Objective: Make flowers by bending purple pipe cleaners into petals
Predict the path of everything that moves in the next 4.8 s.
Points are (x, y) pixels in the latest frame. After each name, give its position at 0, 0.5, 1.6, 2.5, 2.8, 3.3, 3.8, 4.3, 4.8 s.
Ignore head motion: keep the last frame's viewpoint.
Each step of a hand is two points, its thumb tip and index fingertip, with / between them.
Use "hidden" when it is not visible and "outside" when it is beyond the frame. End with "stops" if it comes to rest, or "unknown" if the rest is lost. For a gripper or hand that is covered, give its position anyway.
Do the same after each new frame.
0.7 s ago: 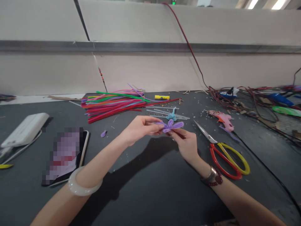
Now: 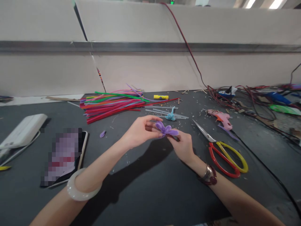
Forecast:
purple pipe cleaner flower: (166, 130) (165, 131) (166, 133) (166, 131) (164, 132) (165, 132) (164, 133) (164, 133) (160, 137)
left hand: (163, 135)/(163, 122) (161, 128)/(163, 125) (160, 131)/(161, 133) (161, 130)/(162, 133) (159, 126)/(160, 127) (156, 134)/(157, 129) (153, 135)/(155, 131) (159, 135)/(160, 132) (161, 131)/(167, 130)
right hand: (167, 135)/(163, 135) (167, 135)/(163, 135) (165, 137)/(161, 139) (165, 136)/(161, 136) (165, 136)/(161, 136) (166, 136)/(162, 136) (165, 137)/(161, 138) (165, 137)/(161, 138) (162, 140)/(158, 140)

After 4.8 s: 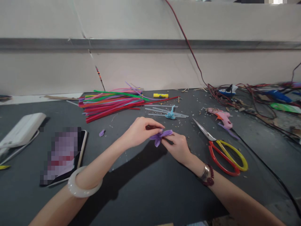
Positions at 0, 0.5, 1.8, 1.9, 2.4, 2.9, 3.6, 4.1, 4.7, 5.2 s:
purple pipe cleaner flower: (160, 136) (160, 136) (157, 137) (157, 137) (157, 138) (161, 133) (164, 131) (168, 128) stops
left hand: (161, 130)/(166, 129) (160, 130)/(162, 131) (163, 130)/(165, 129) (163, 131)/(166, 130) (163, 131)/(165, 127) (162, 133)/(164, 131) (163, 126)/(163, 126) (169, 136)/(167, 129) (165, 129)/(164, 132) (166, 128)/(167, 127)
right hand: (162, 139)/(158, 139) (162, 138)/(158, 140) (159, 142)/(156, 142) (159, 142)/(156, 141) (159, 141)/(156, 142) (163, 137)/(160, 136) (165, 135)/(161, 136) (170, 132)/(167, 132) stops

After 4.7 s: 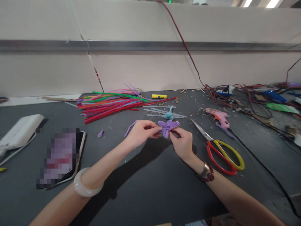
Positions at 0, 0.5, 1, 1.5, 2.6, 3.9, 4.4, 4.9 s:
purple pipe cleaner flower: (168, 127) (168, 127) (167, 128) (167, 128) (166, 130) (161, 135) stops
left hand: (163, 129)/(162, 132) (164, 128)/(165, 127) (163, 129)/(162, 126) (163, 130)/(162, 125) (160, 126)/(163, 127) (159, 131)/(164, 130) (161, 134)/(164, 128) (158, 132)/(163, 127)
right hand: (169, 131)/(166, 131) (170, 131)/(166, 131) (169, 131)/(165, 132) (168, 132)/(165, 134) (167, 133)/(163, 135) (163, 136)/(159, 137) stops

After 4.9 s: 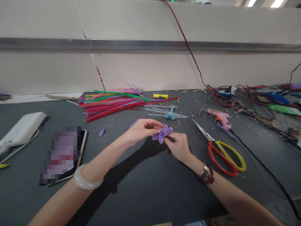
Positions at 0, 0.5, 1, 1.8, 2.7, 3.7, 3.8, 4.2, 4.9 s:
left hand: (160, 132)/(165, 127) (165, 138)/(168, 132) (162, 136)/(165, 132) (160, 136)/(162, 131) (158, 133)/(158, 132) (159, 135)/(163, 133) (159, 135)/(162, 133) (161, 135)/(164, 134) (159, 132)/(161, 133)
right hand: (164, 137)/(159, 138) (165, 133)/(163, 134) (162, 136)/(160, 137) (163, 137)/(161, 136) (167, 130)/(170, 131) (167, 131)/(171, 133) (167, 131)/(173, 133) (167, 131)/(173, 135) (167, 131)/(166, 126)

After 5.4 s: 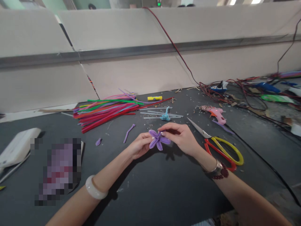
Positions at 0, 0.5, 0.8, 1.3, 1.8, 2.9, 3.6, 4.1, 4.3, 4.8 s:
purple pipe cleaner flower: (158, 139) (159, 143) (159, 145) (158, 150) (157, 149) (158, 132) (160, 131) (158, 133) (157, 134) (156, 136)
left hand: (156, 139)/(157, 139) (157, 141)/(159, 140) (159, 145)/(159, 143) (158, 149)/(160, 145) (158, 147)/(158, 145) (160, 138)/(161, 136) (158, 135)/(159, 138) (155, 135)/(154, 139) (153, 138)/(153, 141) (153, 139)/(150, 143)
right hand: (163, 134)/(158, 132) (163, 137)/(159, 136) (160, 137)/(159, 133) (161, 139)/(162, 137) (164, 142)/(162, 138) (159, 137)/(157, 137) (163, 135)/(160, 136) (161, 136)/(159, 136) (160, 138)/(157, 138) (159, 140)/(156, 140)

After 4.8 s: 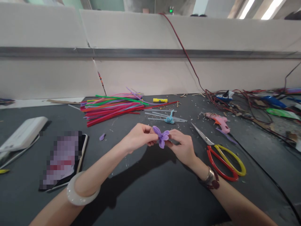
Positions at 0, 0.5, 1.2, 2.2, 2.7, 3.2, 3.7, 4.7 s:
purple pipe cleaner flower: (161, 136) (160, 137) (162, 138) (165, 131) stops
left hand: (158, 139)/(155, 143) (158, 139)/(154, 142) (158, 141)/(159, 145) (163, 137)/(166, 135) (162, 139)/(166, 139) (164, 141)/(168, 138) (160, 139)/(163, 139) (161, 139)/(164, 137)
right hand: (164, 141)/(161, 140) (164, 141)/(160, 140) (163, 142)/(160, 141) (165, 136)/(163, 135) (166, 137)/(166, 136) (167, 136)/(165, 136) stops

